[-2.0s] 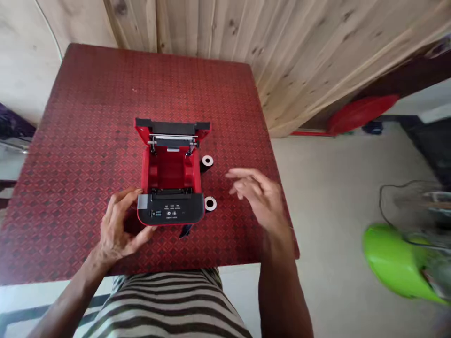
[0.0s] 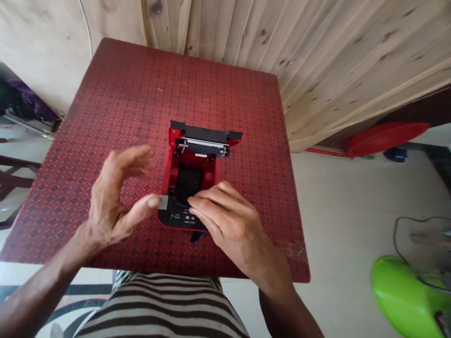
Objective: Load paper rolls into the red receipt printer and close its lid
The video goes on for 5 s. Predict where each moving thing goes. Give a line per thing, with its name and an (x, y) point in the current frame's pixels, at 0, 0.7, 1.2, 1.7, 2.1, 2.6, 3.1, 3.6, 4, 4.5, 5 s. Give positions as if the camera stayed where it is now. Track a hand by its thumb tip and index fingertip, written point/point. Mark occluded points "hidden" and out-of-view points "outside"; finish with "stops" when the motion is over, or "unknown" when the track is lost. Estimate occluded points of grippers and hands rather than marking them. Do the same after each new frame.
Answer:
black paper roll with white core: (189, 182) hidden hidden hidden hidden hidden (190, 181) (184, 178) (184, 180) (250, 163) (229, 165)
right hand: (195, 208)/(187, 208) (201, 218)/(190, 212) (207, 215)/(201, 201) (224, 169)/(210, 157) (226, 168)/(210, 159) (226, 168)/(211, 159) (227, 169)/(213, 159) (193, 180)/(184, 181) (188, 171)/(182, 175) (241, 171)/(246, 159) (226, 175)/(230, 159)

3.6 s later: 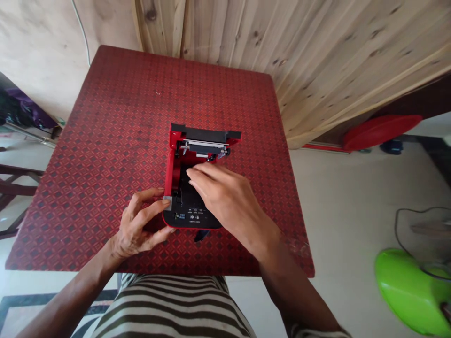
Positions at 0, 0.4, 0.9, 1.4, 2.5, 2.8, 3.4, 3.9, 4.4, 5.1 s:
black paper roll with white core: (187, 179) (187, 181) (251, 162) (230, 164) stops
black paper roll with white core: (230, 212) (230, 212) (230, 212) (230, 212) (193, 176) (191, 180) (192, 180) (194, 184) hidden hidden
left hand: (173, 223)/(167, 201) (173, 224)/(168, 200) (173, 223)/(167, 199) (173, 221)/(168, 200) (173, 225)/(168, 200) (173, 225)/(169, 201) (173, 225)/(168, 200) (188, 174)/(180, 112) (186, 229)/(197, 179) (181, 245)/(194, 188)
right hand: (197, 181)/(187, 182) (191, 172)/(184, 176) (243, 170)/(247, 159) (228, 174)/(231, 158) (201, 181)/(191, 180) (195, 176)/(190, 180) (190, 208)/(181, 196) (193, 208)/(184, 202) (193, 220)/(184, 213) (191, 220)/(188, 208)

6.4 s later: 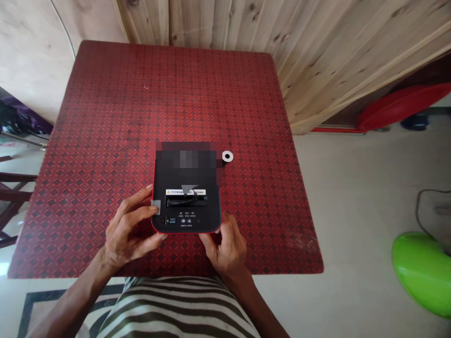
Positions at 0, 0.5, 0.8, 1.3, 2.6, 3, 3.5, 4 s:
black paper roll with white core: (226, 158) (226, 158) (226, 158) (226, 158) (226, 158) (226, 158) (224, 157) (192, 188)
black paper roll with white core: hidden (183, 182) (183, 182) (180, 181) (239, 206) (229, 205) stops
right hand: (202, 226)/(208, 209) (203, 224)/(205, 213) (231, 216)/(229, 200) (184, 174)/(180, 177) (236, 213)/(235, 198) (228, 213)/(224, 194) (219, 165)/(218, 152) (204, 197)/(191, 186)

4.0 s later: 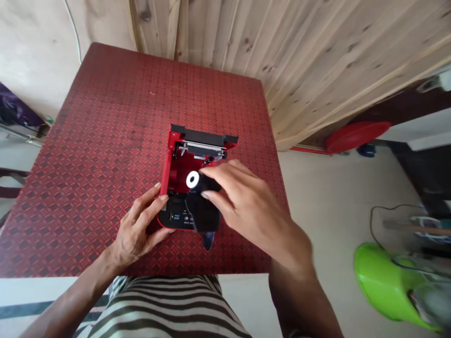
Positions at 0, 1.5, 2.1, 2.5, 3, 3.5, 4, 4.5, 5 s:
black paper roll with white core: (202, 183) (188, 182) (192, 183) hidden hidden hidden hidden hidden (190, 183)
left hand: (170, 225)/(164, 197) (171, 226)/(164, 198) (169, 187)/(154, 125) (183, 223)/(195, 171) (185, 244)/(193, 193) (172, 235)/(170, 196) (167, 226)/(165, 200) stops
right hand: (209, 193)/(197, 183) (190, 205)/(179, 201) (193, 205)/(184, 201) (189, 217)/(181, 206) (190, 216)/(180, 207) (233, 212)/(233, 198) (211, 235)/(219, 225) (216, 236)/(220, 221) (236, 225)/(232, 209)

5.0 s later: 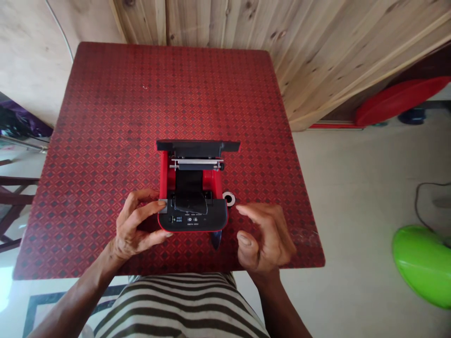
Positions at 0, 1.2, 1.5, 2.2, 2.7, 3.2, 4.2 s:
black paper roll with white core: (189, 182) (258, 170) (229, 169) stops
black paper roll with white core: (228, 199) (228, 199) (228, 199) (230, 200) (239, 252) (182, 179) (184, 182)
left hand: (170, 228)/(163, 203) (169, 225)/(162, 202) (170, 225)/(162, 202) (170, 225)/(162, 202) (170, 227)/(162, 201) (169, 229)/(163, 202) (156, 235)/(149, 188)
right hand: (241, 226)/(235, 208) (246, 178)/(253, 163) (226, 174)/(228, 164) (229, 209)/(225, 190) (242, 242)/(221, 213) (192, 180)/(186, 185) (192, 208)/(179, 206)

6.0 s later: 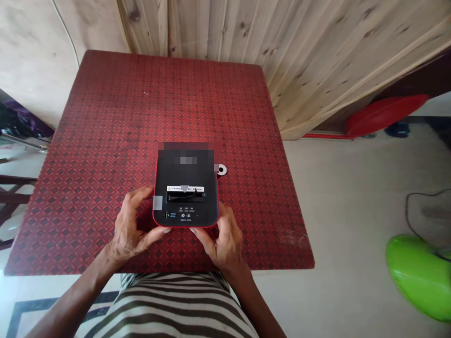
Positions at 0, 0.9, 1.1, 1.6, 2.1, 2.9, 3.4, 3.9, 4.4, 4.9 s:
black paper roll with white core: (221, 171) (221, 171) (221, 171) (221, 171) (221, 171) (221, 171) (221, 171) (220, 171) (201, 173) (179, 174)
black paper roll with white core: hidden hidden hidden (184, 177) (179, 178) (223, 193) (221, 209) (220, 210) (220, 210) hidden
left hand: (169, 225)/(149, 186) (165, 222)/(158, 200) stops
right hand: (197, 223)/(212, 198) (198, 222)/(210, 195) (196, 222)/(210, 195) (197, 222)/(208, 197) (188, 178)/(178, 173) (220, 201)/(217, 184) (217, 217)/(216, 204) (223, 179)/(223, 161) unknown

